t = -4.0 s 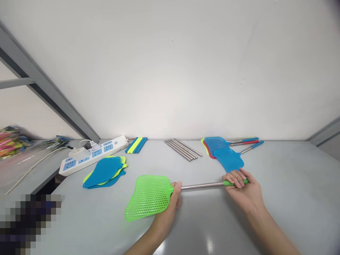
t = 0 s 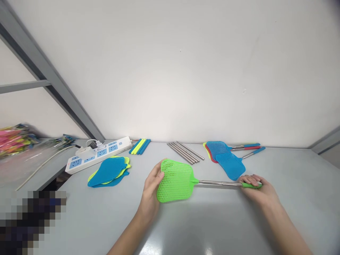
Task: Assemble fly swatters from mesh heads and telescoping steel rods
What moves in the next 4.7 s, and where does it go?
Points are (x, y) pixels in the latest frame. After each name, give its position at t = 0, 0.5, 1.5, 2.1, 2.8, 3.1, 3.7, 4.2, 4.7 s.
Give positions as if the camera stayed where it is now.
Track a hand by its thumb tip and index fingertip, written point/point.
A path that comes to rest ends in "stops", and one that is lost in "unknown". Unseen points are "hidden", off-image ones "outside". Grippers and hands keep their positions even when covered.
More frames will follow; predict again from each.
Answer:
green fly swatter with steel rod and green grip: (207, 182) (201, 189) (198, 200) (200, 203) (196, 200) (194, 197) (194, 197) (192, 197) (195, 202)
left hand: (163, 172)/(167, 161) (185, 193)/(192, 181) (192, 204)/(187, 214) (192, 207)/(187, 220) (187, 202)/(182, 214) (189, 200)/(183, 212) (188, 201)/(184, 212) (187, 201)/(182, 213) (190, 204)/(184, 217)
right hand: (251, 178)/(260, 183) (243, 176)/(252, 183) (240, 173)/(249, 182) (243, 170)/(250, 183) (238, 174)/(244, 188) (238, 171)/(241, 177) (241, 173)/(244, 179) (240, 173)/(242, 183) (241, 177)/(244, 190)

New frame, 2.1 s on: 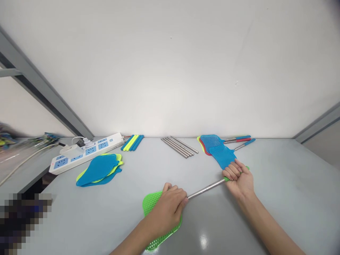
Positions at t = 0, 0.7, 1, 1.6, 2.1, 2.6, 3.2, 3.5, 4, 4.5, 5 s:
green fly swatter with steel rod and green grip: (194, 195) (190, 192) (189, 190) (188, 190) (186, 189) (189, 193) (190, 190) (185, 187) (188, 193) (188, 195) (191, 197)
left hand: (187, 199)/(182, 211) (182, 194)/(176, 206) (183, 192)/(178, 204) (183, 193)/(179, 204) (181, 193)/(177, 205) (184, 196)/(179, 209) (185, 193)/(180, 206) (182, 190)/(178, 201) (186, 197)/(180, 209) (186, 198)/(182, 210) (188, 200)/(185, 212)
right hand: (235, 161)/(241, 173) (230, 165)/(235, 177) (230, 163)/(233, 168) (233, 164)/(236, 170) (232, 164)/(233, 173) (233, 167)/(236, 179) (232, 162)/(233, 172) (224, 162)/(222, 162) (227, 166)/(231, 175) (230, 169)/(232, 181) (228, 171)/(231, 184)

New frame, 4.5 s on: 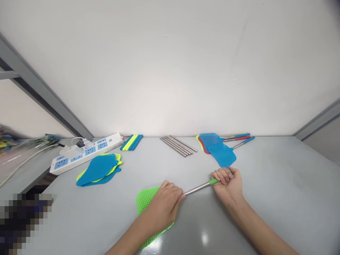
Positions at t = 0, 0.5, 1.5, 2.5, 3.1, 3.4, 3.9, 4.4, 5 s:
green fly swatter with steel rod and green grip: (186, 193) (189, 195) (190, 188) (191, 184) (187, 189) (186, 189) (182, 185) stops
left hand: (184, 196)/(180, 208) (186, 198)/(183, 209) (174, 179)/(175, 183) (183, 193)/(185, 189) (182, 191)/(181, 201) (180, 190)/(179, 201) (176, 186)/(176, 196) (177, 186)/(176, 196) (178, 184)/(177, 193)
right hand: (228, 167)/(231, 179) (226, 169)/(229, 182) (230, 162)/(234, 171) (228, 165)/(232, 174) (224, 167)/(226, 178) (223, 167)/(226, 181) (220, 170)/(222, 178) (219, 170)/(222, 175) (219, 169)/(219, 169)

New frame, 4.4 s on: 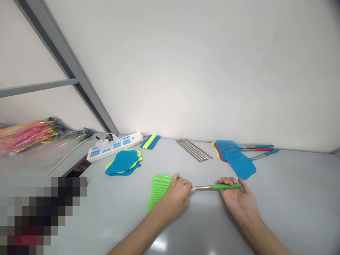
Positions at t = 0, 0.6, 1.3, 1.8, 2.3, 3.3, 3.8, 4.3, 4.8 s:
green fly swatter with steel rod and green grip: (197, 188) (197, 186) (194, 181) (194, 179) (206, 170) (209, 175) stops
left hand: (193, 188)/(191, 198) (194, 186)/(191, 195) (192, 182)/(195, 183) (190, 180)/(195, 177) (190, 178)/(188, 164) (188, 176)/(188, 170) (191, 178)/(192, 171) stops
right hand: (237, 179)/(239, 184) (236, 178)/(236, 178) (236, 172)/(230, 169) (226, 172)/(222, 169) (240, 166)/(238, 166) (243, 169)/(243, 174) (242, 168)/(243, 173) (246, 164)/(244, 168) (246, 164)/(244, 168)

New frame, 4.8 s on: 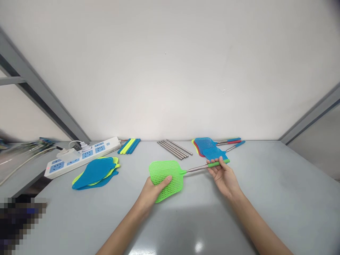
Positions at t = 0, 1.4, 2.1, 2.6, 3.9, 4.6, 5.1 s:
green fly swatter with steel rod and green grip: (189, 171) (195, 175) (191, 172) (190, 172) (224, 147) (224, 148) (225, 151)
left hand: (172, 175)/(173, 172) (180, 181)/(180, 175) (175, 177)/(176, 173) (175, 177)/(176, 173) (175, 178)/(182, 187) (177, 180)/(184, 189) (177, 181)/(185, 189)
right hand: (220, 157)/(218, 161) (221, 158)/(218, 157) (211, 162)/(212, 161) (210, 162)/(210, 163) (232, 147)/(232, 146) (229, 150)/(228, 147) (230, 154)/(227, 150)

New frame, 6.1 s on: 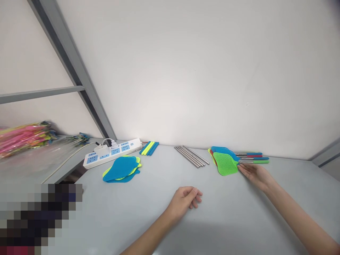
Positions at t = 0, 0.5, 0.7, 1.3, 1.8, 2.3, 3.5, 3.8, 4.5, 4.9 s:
blue mesh swatter head: (121, 168) (121, 168) (121, 168) (121, 168) (121, 168) (126, 166) (176, 178) (179, 182) (178, 194) (176, 197)
telescoping steel rod: (197, 155) (197, 155) (197, 155) (197, 155) (197, 157) (202, 161) (219, 160) (223, 157) (218, 179) (215, 178)
left hand: (198, 188)/(203, 197) (198, 188)/(203, 197) (198, 189)/(203, 198) (163, 166)/(162, 161) (143, 167)/(143, 158) (142, 171)/(148, 161) (186, 185)/(193, 179) (194, 196)/(197, 198) (200, 197)/(203, 187) (196, 191)/(200, 190)
right hand: (246, 165)/(244, 162) (249, 166)/(247, 162) (242, 161)/(241, 156) (207, 160)/(206, 160) (208, 166)/(209, 166) (212, 168)/(213, 171) (241, 164)/(241, 165) (243, 164)/(244, 164) (237, 165)/(236, 165) (234, 165)/(232, 165)

